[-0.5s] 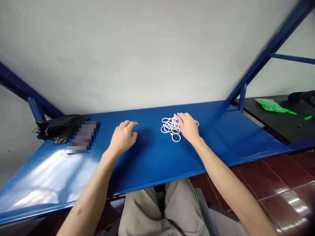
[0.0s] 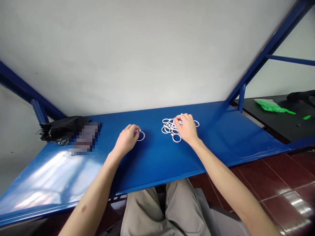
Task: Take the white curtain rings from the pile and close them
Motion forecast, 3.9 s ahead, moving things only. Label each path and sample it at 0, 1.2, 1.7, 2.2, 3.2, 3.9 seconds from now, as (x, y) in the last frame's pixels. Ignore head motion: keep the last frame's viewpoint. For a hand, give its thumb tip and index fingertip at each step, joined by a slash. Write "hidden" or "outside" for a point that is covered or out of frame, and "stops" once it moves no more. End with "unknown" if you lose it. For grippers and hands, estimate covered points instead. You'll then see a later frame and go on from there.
white curtain ring: (141, 136) (156, 138) hidden hidden hidden hidden
left hand: (138, 133)/(140, 130) (153, 136)/(155, 137) (148, 132)/(147, 127) (147, 133)/(147, 129) stops
right hand: (175, 119)/(174, 122) (160, 137)/(153, 135) (179, 115)/(176, 112) (177, 118)/(176, 117) (154, 145)/(153, 140) (175, 122)/(174, 124)

